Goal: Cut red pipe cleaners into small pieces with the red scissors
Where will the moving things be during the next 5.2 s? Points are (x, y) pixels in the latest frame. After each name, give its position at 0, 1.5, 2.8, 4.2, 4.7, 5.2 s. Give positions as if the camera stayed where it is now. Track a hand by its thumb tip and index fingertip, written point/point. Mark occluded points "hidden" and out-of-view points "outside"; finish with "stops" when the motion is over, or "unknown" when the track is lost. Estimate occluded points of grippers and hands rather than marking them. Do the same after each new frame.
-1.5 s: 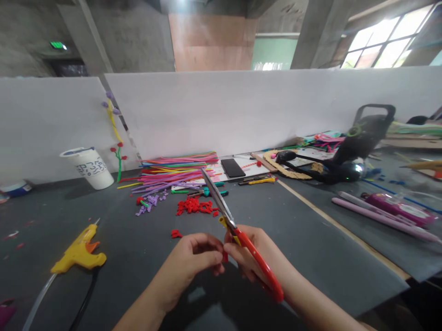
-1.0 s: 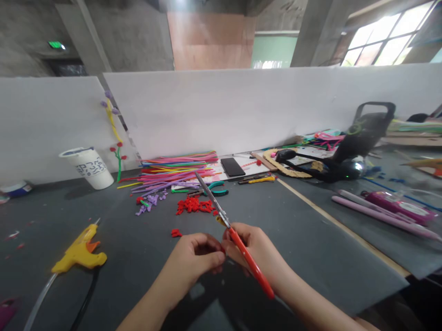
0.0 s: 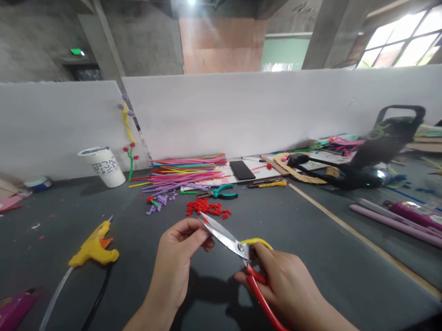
red-handled scissors: (245, 253) (244, 252) (244, 252) (248, 221) (251, 223) (249, 226)
short red pipe cleaner piece: (206, 222) (204, 221) (202, 220) (183, 230) (185, 234) (185, 234)
left hand: (208, 229)/(209, 229) (206, 227)/(206, 229) (205, 225)/(204, 226) (185, 227)/(188, 232) (177, 224)/(185, 226) (191, 212)/(189, 205)
right hand: (238, 274)/(253, 267) (236, 271)/(254, 265) (236, 269)/(254, 268) (241, 233)/(252, 242) (248, 236)/(257, 245) (247, 237)/(255, 247)

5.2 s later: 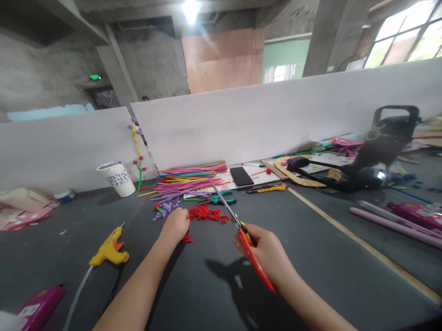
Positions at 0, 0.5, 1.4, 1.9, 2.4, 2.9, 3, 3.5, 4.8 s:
red-handled scissors: (240, 229) (234, 231) (218, 219) (221, 218) (225, 225) (228, 226) (227, 228) (226, 232) (235, 254)
short red pipe cleaner piece: hidden (191, 222) (210, 231) (212, 239) (218, 246) (222, 248) (221, 249) hidden (195, 224)
left hand: (192, 218)/(192, 211) (192, 220)/(191, 217) (209, 233)/(208, 239) (213, 239)/(213, 245) (221, 254)/(219, 258) (221, 249)/(222, 251) (221, 250)/(222, 252) (221, 254)/(221, 252) (196, 229)/(197, 226)
right hand: (238, 240)/(245, 248) (234, 242)/(242, 251) (212, 230)/(216, 235) (211, 233)/(217, 237) (219, 243)/(223, 245) (223, 243)/(225, 245) (223, 245)/(225, 246) (223, 249)/(226, 251) (227, 271)/(243, 266)

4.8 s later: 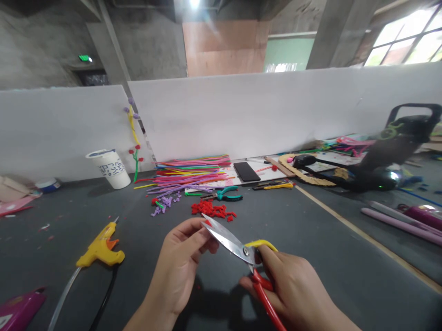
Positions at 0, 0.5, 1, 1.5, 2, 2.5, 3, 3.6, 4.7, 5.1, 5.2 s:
red-handled scissors: (250, 257) (250, 258) (249, 258) (251, 257) (265, 235) (249, 237) (252, 235) (253, 256) (255, 257) (255, 255) (255, 253)
short red pipe cleaner piece: (208, 223) (207, 222) (206, 220) (206, 221) (240, 254) (241, 261) (232, 245) (212, 225) stops
left hand: (209, 229)/(210, 225) (210, 228)/(210, 225) (210, 228)/(210, 226) (209, 228)/(208, 225) (242, 256)/(244, 264) (242, 260)/(243, 261) (236, 249)/(236, 250) (216, 232)/(217, 228) (217, 234)/(218, 235) stops
right hand: (243, 277)/(259, 271) (243, 277)/(259, 272) (243, 277)/(260, 275) (244, 275)/(265, 276) (245, 248)/(244, 254) (245, 257)/(246, 259) (241, 252)/(248, 257) (245, 281)/(262, 270) (247, 277)/(266, 275) (250, 275)/(271, 276) (251, 270)/(271, 274)

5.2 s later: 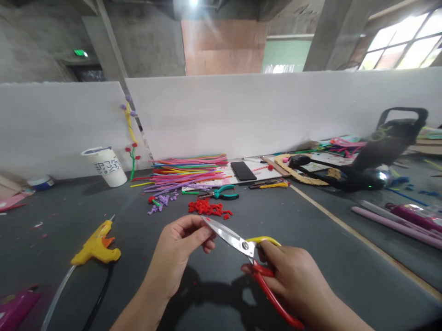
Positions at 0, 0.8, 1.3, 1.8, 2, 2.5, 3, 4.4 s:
red-handled scissors: (250, 249) (250, 233) (243, 232) (247, 234) (244, 241) (247, 250) (249, 251) (262, 238)
short red pipe cleaner piece: (208, 222) (237, 265) (236, 254) (221, 232) (208, 222) (207, 221) (207, 222) (234, 242)
left hand: (212, 229)/(214, 230) (242, 270)/(238, 270) (239, 255)/(236, 257) (224, 237)/(223, 237) (210, 226)/(210, 227) (209, 228)/(211, 227) (210, 228)/(211, 227) (234, 243)/(232, 246)
right hand: (245, 266)/(265, 269) (237, 254)/(237, 257) (241, 253)/(243, 254) (235, 248)/(245, 251) (237, 261)/(248, 253) (241, 269)/(255, 262) (241, 271)/(256, 264) (240, 249)/(242, 249)

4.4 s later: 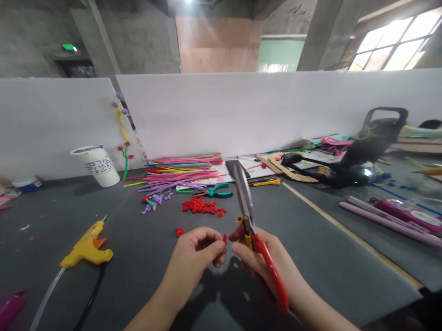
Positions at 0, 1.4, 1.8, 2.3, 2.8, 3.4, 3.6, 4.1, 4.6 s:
red-handled scissors: (252, 234) (240, 229) (234, 237) (238, 243) (239, 247) stops
short red pipe cleaner piece: (225, 239) (227, 249) (213, 235) (195, 218) stops
left hand: (225, 240)/(224, 243) (226, 252)/(225, 248) (229, 254)/(226, 252) (198, 220)/(198, 221) (198, 226)/(199, 223) stops
right hand: (231, 245)/(233, 245) (230, 244)/(231, 248) (231, 250)/(233, 251) (231, 255)/(241, 258) (235, 257)/(244, 260) stops

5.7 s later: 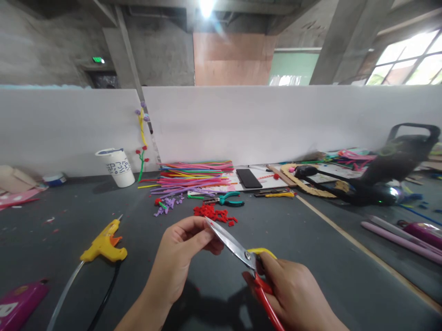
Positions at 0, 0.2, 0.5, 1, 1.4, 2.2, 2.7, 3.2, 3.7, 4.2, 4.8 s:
red-handled scissors: (252, 261) (252, 260) (266, 244) (257, 239) (255, 239) (259, 243) (249, 261) (247, 258) (244, 256) stops
short red pipe cleaner piece: (210, 225) (210, 226) (232, 247) (241, 270) (242, 263) (229, 240) (211, 221) (210, 220) (208, 220) stops
left hand: (214, 231)/(216, 230) (214, 230)/(215, 230) (234, 246)/(235, 253) (245, 275)/(245, 276) (246, 267)/(244, 275) (230, 243)/(228, 242) (212, 230)/(211, 230) (211, 228)/(210, 228) (208, 227)/(207, 227) stops
right hand: (250, 274)/(261, 281) (253, 272)/(264, 279) (251, 254)/(253, 262) (241, 260)/(240, 260) (242, 256)/(243, 258) (246, 253)/(255, 260) (243, 273)/(254, 276) (243, 270)/(254, 273) (240, 270)/(251, 270) stops

